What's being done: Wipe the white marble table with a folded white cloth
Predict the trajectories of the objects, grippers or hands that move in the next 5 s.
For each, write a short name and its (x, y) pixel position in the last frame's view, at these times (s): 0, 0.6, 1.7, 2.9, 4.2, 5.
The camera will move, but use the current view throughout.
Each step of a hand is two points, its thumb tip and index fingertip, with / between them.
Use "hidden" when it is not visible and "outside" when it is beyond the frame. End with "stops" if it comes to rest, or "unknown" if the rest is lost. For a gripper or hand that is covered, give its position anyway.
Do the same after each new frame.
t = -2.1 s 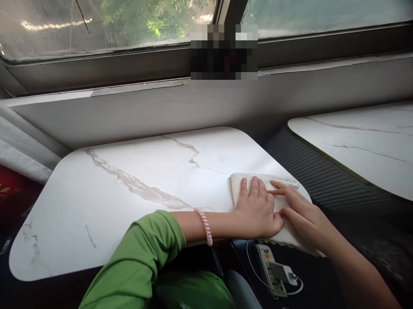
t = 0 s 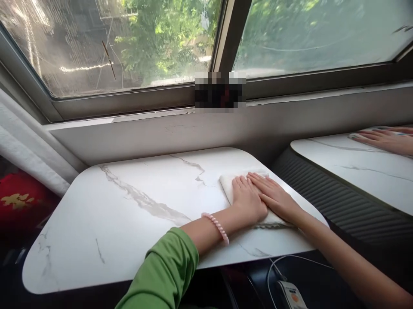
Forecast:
folded white cloth: (253, 200) (238, 222) (203, 162) (201, 202) (174, 172) (171, 169)
left hand: (262, 198)/(248, 179) (244, 219)/(234, 195) (200, 154)/(199, 149) (201, 196)/(196, 181) (172, 165)/(174, 158) (170, 163)/(171, 156)
right hand: (255, 192)/(243, 178) (243, 214)/(229, 194) (205, 156)/(202, 149) (204, 196)/(200, 181) (176, 168)/(175, 158) (173, 165)/(172, 156)

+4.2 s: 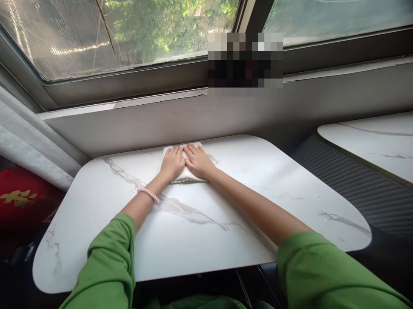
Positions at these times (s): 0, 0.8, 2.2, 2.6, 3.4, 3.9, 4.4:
folded white cloth: (184, 163) (180, 160) (153, 166) (152, 162) (136, 245) (136, 174) (137, 167)
left hand: (181, 156)/(183, 148) (179, 154)/(180, 146) (149, 159)/(152, 153) (148, 155)/(151, 150) (134, 237)/(137, 212) (133, 170)/(135, 160) (134, 163)/(136, 155)
right hand: (186, 159)/(184, 149) (182, 155)/(180, 146) (152, 161)/(152, 153) (152, 158)/(151, 151) (133, 244)/(130, 214) (136, 168)/(134, 159) (136, 161)/(135, 154)

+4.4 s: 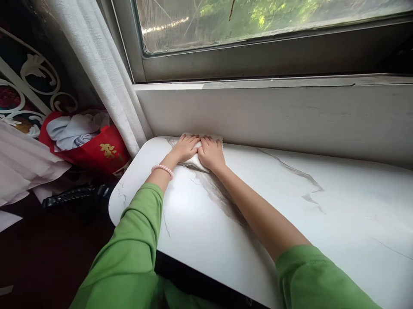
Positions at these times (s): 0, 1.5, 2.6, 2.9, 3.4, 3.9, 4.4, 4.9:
folded white cloth: (199, 153) (191, 175) (157, 159) (167, 146) (163, 152) (137, 206) (149, 182) (181, 151)
left hand: (198, 147)/(201, 140) (189, 169)/(195, 158) (158, 154)/(162, 146) (167, 138)/(171, 133) (161, 146)/(164, 139) (133, 196)/(141, 180) (150, 174)/(157, 161) (183, 146)/(187, 139)
right hand: (201, 146)/(200, 138) (194, 169)/(196, 156) (157, 157)/(161, 144) (166, 141)/(170, 131) (161, 148)/(165, 138) (135, 195)/(135, 183) (146, 167)/(149, 157) (182, 140)/(182, 133)

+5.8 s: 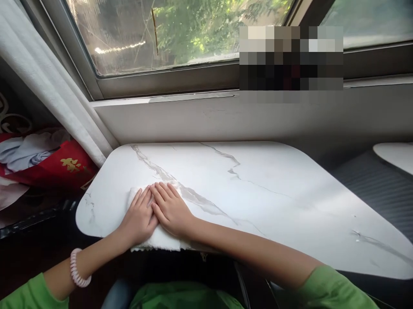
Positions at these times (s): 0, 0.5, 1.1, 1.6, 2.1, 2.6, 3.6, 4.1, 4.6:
folded white cloth: (156, 218) (175, 169) (181, 153) (191, 171) (221, 213) (215, 170) (215, 170) (243, 221) (256, 195)
left hand: (157, 211)/(161, 191) (175, 160)/(176, 152) (182, 146)/(185, 143) (191, 164)/(192, 155) (229, 211)/(226, 189) (217, 164)/(216, 154) (219, 164)/(214, 154) (255, 215)/(247, 192) (266, 188)/(258, 172)
right hand: (154, 206)/(151, 188) (174, 156)/(173, 149) (182, 142)/(178, 142) (191, 160)/(190, 153) (226, 205)/(219, 183) (217, 159)/(212, 152) (217, 161)/(211, 154) (251, 208)/(240, 189) (263, 182)/(251, 171)

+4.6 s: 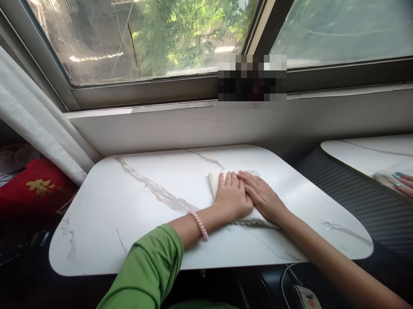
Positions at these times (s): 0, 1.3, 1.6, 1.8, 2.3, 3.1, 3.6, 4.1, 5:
folded white cloth: (242, 198) (226, 168) (247, 192) (274, 218) (265, 198) (254, 178) (328, 221) (280, 176) (262, 154)
left hand: (250, 191)/(241, 175) (229, 163)/(220, 153) (255, 188)/(239, 170) (293, 219)/(273, 192) (271, 189)/(261, 173) (258, 170)/(250, 158) (344, 218)/(321, 194) (284, 171)/(277, 159) (265, 150)/(261, 142)
right hand: (247, 185)/(235, 175) (231, 161)/(223, 155) (252, 184)/(241, 174) (278, 206)/(267, 190) (270, 187)/(259, 174) (258, 169)/(248, 159) (334, 213)/(309, 194) (285, 170)/(271, 159) (267, 149)/(257, 142)

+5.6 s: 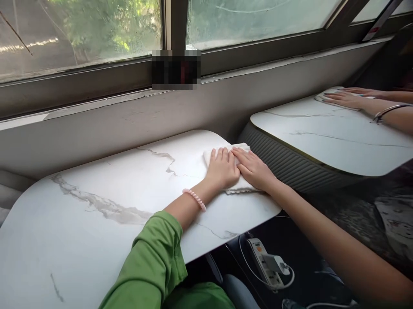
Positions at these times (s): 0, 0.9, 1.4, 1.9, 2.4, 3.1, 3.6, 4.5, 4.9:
folded white cloth: (232, 169) (212, 176) (177, 149) (190, 165) (218, 220) (163, 167) (155, 159) (173, 209) (177, 240)
left hand: (237, 166)/(231, 152) (214, 170)/(209, 156) (177, 142)/(176, 135) (192, 160)/(187, 149) (224, 218)/(212, 193) (161, 163)/(157, 153) (153, 155)/(153, 146) (175, 205)/(170, 185) (181, 237)/(172, 209)
right hand: (238, 164)/(228, 150) (216, 167)/(207, 156) (181, 140)/(175, 136) (194, 158)/(187, 149) (222, 212)/(212, 192) (164, 160)/(158, 153) (157, 152)/(152, 146) (176, 200)/(166, 184) (181, 230)/(167, 208)

